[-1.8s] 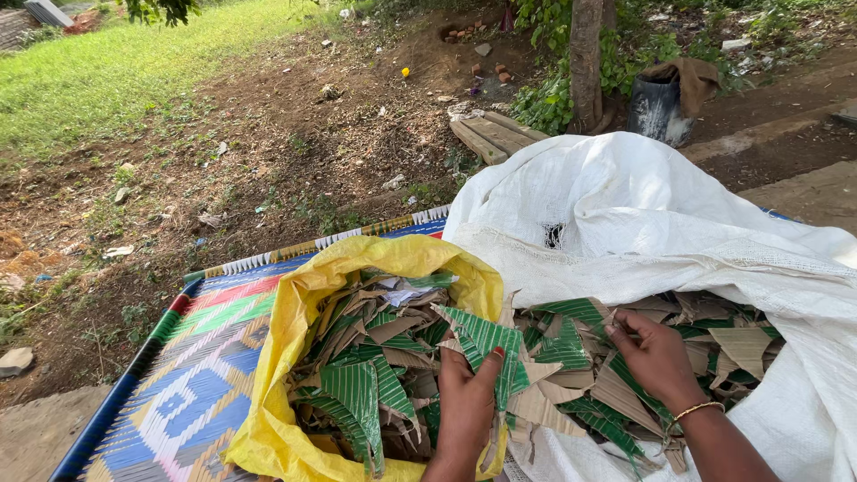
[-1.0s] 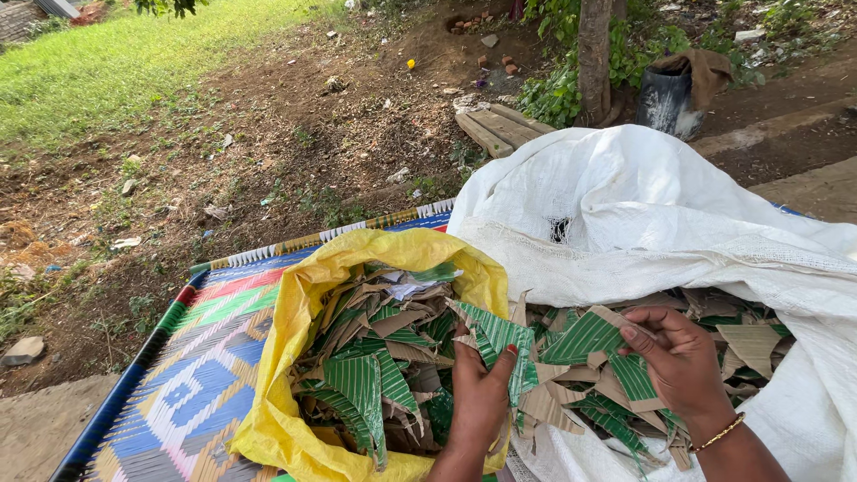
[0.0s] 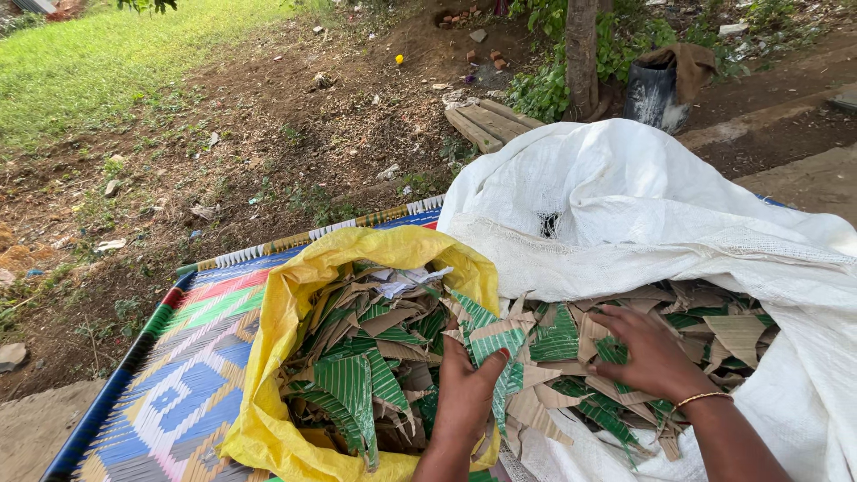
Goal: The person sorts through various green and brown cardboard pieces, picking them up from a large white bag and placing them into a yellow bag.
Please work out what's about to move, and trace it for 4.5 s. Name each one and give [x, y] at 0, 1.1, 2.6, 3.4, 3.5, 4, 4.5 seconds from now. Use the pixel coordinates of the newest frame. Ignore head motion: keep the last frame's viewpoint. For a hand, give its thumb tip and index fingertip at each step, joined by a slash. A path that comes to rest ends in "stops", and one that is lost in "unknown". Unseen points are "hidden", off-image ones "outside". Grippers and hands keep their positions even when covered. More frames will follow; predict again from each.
bunch of green and brown cardboard scraps: [502, 355] [518, 357] [421, 343] [542, 364] [555, 368] [573, 387] [485, 347]
green striped scrap with brown edge: [498, 337] [517, 344] hidden hidden hidden hidden hidden
curved green striped cardboard scrap: hidden [604, 331] [391, 333] hidden hidden hidden hidden
pointed green striped cardboard scrap: hidden hidden hidden [657, 361] [642, 360] [567, 353] [512, 361]
left hand: [502, 355]/[471, 313] [520, 359]/[489, 312] [420, 339]/[369, 316] [552, 370]/[509, 319] [569, 381]/[525, 325] [586, 401]/[541, 336] [484, 346]/[448, 311]
right hand: [598, 367]/[593, 312] [631, 326]/[627, 308] [572, 362]/[576, 366] [670, 293]/[657, 299] [648, 301]/[638, 306] [580, 340]/[581, 322] [591, 365]/[589, 356]

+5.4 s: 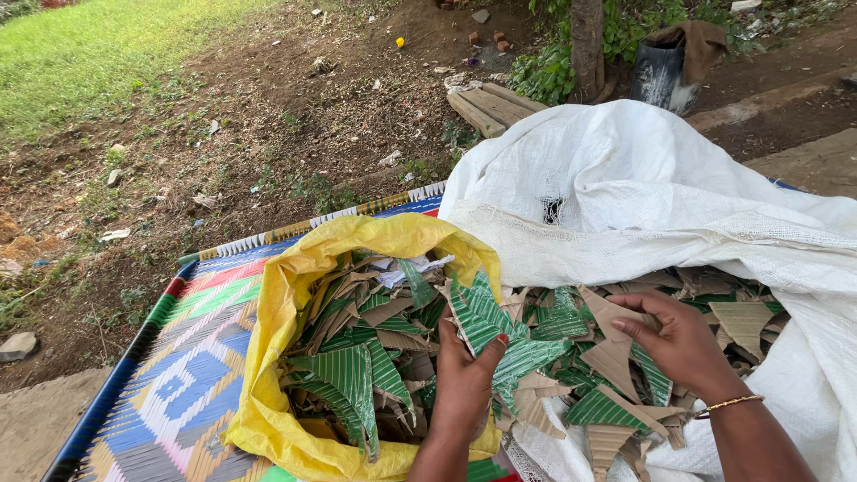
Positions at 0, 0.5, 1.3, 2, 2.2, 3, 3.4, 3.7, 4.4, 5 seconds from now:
bunch of green and brown cardboard scraps: [498, 341] [540, 364] [489, 335] [522, 346] [504, 339] [474, 331] [479, 330] [483, 329] [523, 345] [527, 348]
brown-backed green cardboard scrap: [612, 341] [555, 348] [495, 328] hidden hidden hidden hidden hidden hidden hidden
green triangular scrap with brown band: hidden hidden hidden [531, 331] [516, 327] [484, 320] [485, 319] [489, 318] [533, 332] hidden
glossy green cardboard scrap: hidden hidden hidden hidden [565, 322] [567, 319] [594, 345] [593, 346] [580, 328] [546, 352]
left hand: [500, 345]/[461, 302] [537, 345]/[517, 320] [489, 332]/[459, 299] [532, 341]/[493, 304] [511, 335]/[473, 304] [478, 327]/[446, 301] [478, 327]/[448, 299] [485, 328]/[449, 299] [533, 343]/[500, 303] [532, 344]/[486, 313]
right hand: [616, 325]/[612, 303] [584, 363]/[570, 360] [593, 373]/[585, 355] [564, 360]/[558, 317] [591, 329]/[582, 307] [594, 335]/[586, 323] [628, 330]/[611, 318] [601, 365]/[611, 326] [604, 338]/[609, 316] [583, 344]/[574, 322]

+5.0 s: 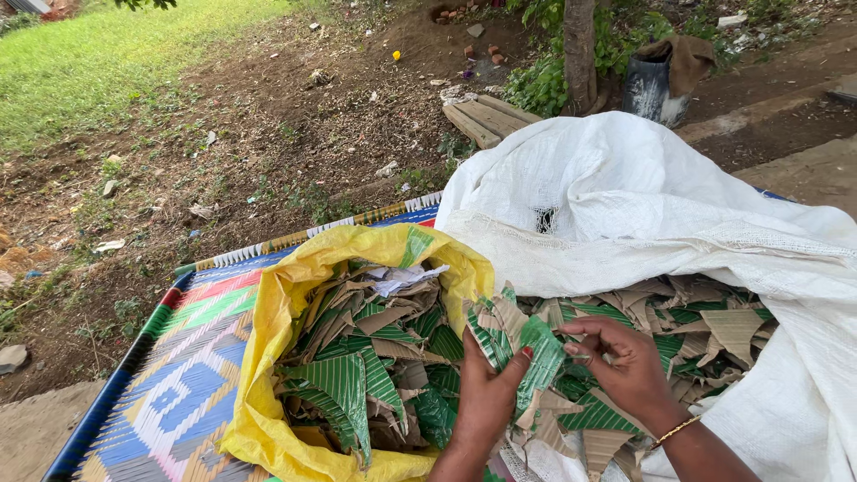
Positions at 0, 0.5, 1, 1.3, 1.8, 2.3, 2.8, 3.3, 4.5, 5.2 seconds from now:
bunch of green and brown cardboard scraps: [520, 355] [489, 339] [494, 342] [501, 345] [518, 356] [514, 348] [511, 356] [478, 341] [473, 336] [484, 336]
glossy green cardboard scrap: [538, 359] [513, 348] [517, 347] [527, 350] hidden hidden hidden hidden hidden hidden
large green striped cardboard scrap: hidden hidden [597, 388] [606, 335] [585, 328] [529, 351] [524, 359] [492, 341] [489, 340] [501, 341]
left hand: [524, 351]/[479, 321] [494, 341]/[463, 311] [497, 341]/[467, 308] [506, 344]/[474, 311] [524, 348]/[491, 318] [515, 349]/[501, 320] [519, 357]/[486, 319] [485, 345]/[453, 309] [481, 339]/[434, 322] [491, 344]/[460, 310]
right hand: [574, 350]/[565, 329] [614, 453]/[571, 393] [593, 389]/[580, 372] [610, 323]/[605, 302] [612, 339]/[619, 334] [554, 370]/[554, 364] [575, 361]/[564, 350] [597, 361]/[605, 310] [599, 389]/[599, 348] [585, 372]/[578, 336]

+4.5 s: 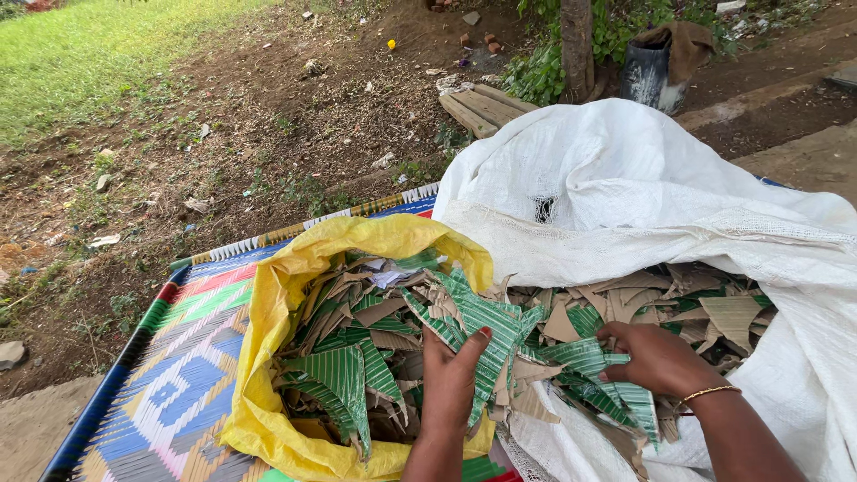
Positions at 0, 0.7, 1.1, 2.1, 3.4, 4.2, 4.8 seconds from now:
bunch of green and brown cardboard scraps: [475, 328] [487, 329] [489, 329] [532, 344] [521, 336] [494, 334] [495, 333]
tapered green striped cardboard scrap: [589, 361] [575, 368] [551, 360] [570, 346] [542, 348] [515, 343] [516, 343]
left hand: [483, 331]/[436, 315] [494, 336]/[462, 302] [496, 335]/[468, 304] [551, 353]/[524, 315] [531, 341]/[499, 308] [501, 333]/[468, 303] [500, 336]/[469, 305]
right hand: [601, 380]/[601, 339] [587, 363]/[579, 327] [570, 381]/[555, 361] [585, 346]/[574, 310] [597, 319]/[587, 300] [569, 351]/[563, 322] [622, 304]/[622, 291]

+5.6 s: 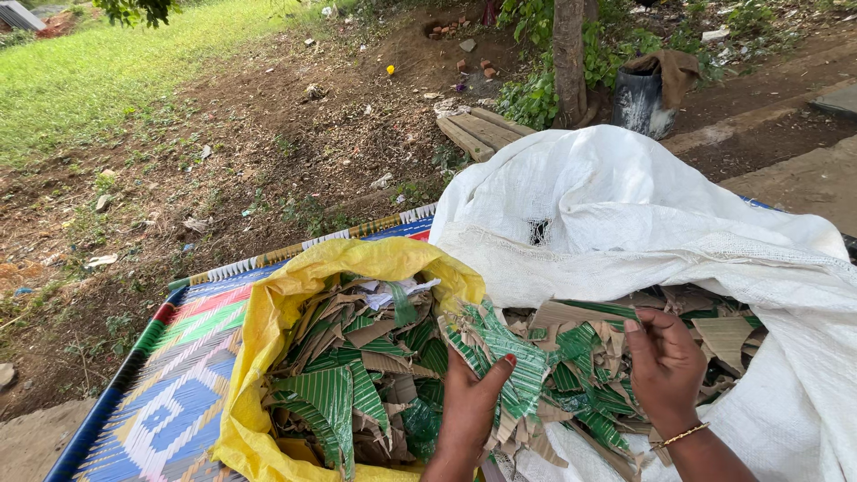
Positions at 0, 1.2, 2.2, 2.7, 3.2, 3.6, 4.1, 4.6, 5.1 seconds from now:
bunch of green and brown cardboard scraps: [498, 359] [504, 356] [519, 363] [519, 365] [492, 352] [474, 349] [464, 347] [475, 349] [518, 368]
green scrap with long brown strip: [583, 315] [533, 412] [555, 347] [534, 362] hidden hidden hidden hidden hidden
ragged green and brown cardboard scrap: hidden hidden hidden hidden hidden hidden hidden [600, 334] [572, 356]
left hand: [507, 361]/[475, 329] [499, 355]/[483, 333] [518, 356]/[491, 327] [528, 361]/[500, 331] [494, 350]/[467, 320] [476, 345]/[451, 318] [463, 344]/[439, 319] [479, 350]/[454, 322] [531, 366]/[501, 332]
right hand: [631, 325]/[635, 313] [562, 414]/[562, 407] [569, 365]/[575, 323] [552, 375]/[555, 348] [612, 330]/[605, 313] [558, 384]/[536, 328] [563, 367]/[541, 340] [622, 322]/[617, 308] [589, 341]/[581, 326]

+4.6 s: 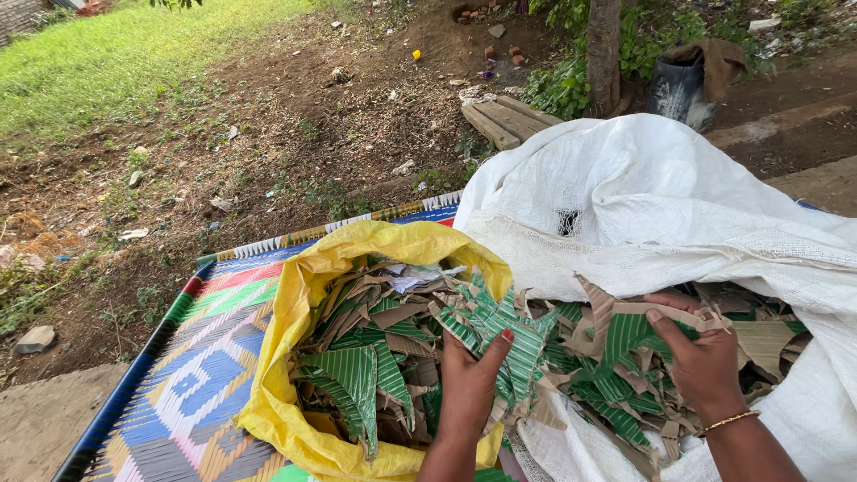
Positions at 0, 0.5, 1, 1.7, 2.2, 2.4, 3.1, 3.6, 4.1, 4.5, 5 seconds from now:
bunch of green and brown cardboard scraps: [501, 335] [543, 356] [543, 353] [549, 358] [558, 363] [557, 366] [519, 340] [518, 339] [524, 340] [531, 349] [545, 362]
ragged green and brown cardboard scrap: [629, 328] [599, 349] [604, 347] [684, 347] [584, 356] [576, 356] [526, 331] [522, 330] [528, 331] [539, 335] [540, 342]
brown scrap with pointed green tip: hidden hidden hidden hidden hidden hidden [604, 342] [614, 332] [647, 307] [611, 331] [573, 351]
left hand: [506, 335]/[480, 307] [557, 355]/[527, 320] [557, 355]/[524, 322] [556, 356]/[524, 324] [543, 345]/[520, 321] [572, 362]/[524, 328] [517, 346]/[487, 319] [517, 346]/[490, 315] [524, 347]/[498, 319] [542, 353]/[514, 322] [548, 355]/[526, 325]
right hand: [653, 317]/[649, 302] [617, 334]/[610, 319] [624, 329]/[621, 314] [701, 320]/[687, 304] [599, 349]/[604, 330] [589, 351]/[596, 331] [606, 381]/[602, 333] [639, 339]/[635, 317] [676, 320]/[673, 301] [642, 340]/[638, 318] [596, 358]/[590, 334]

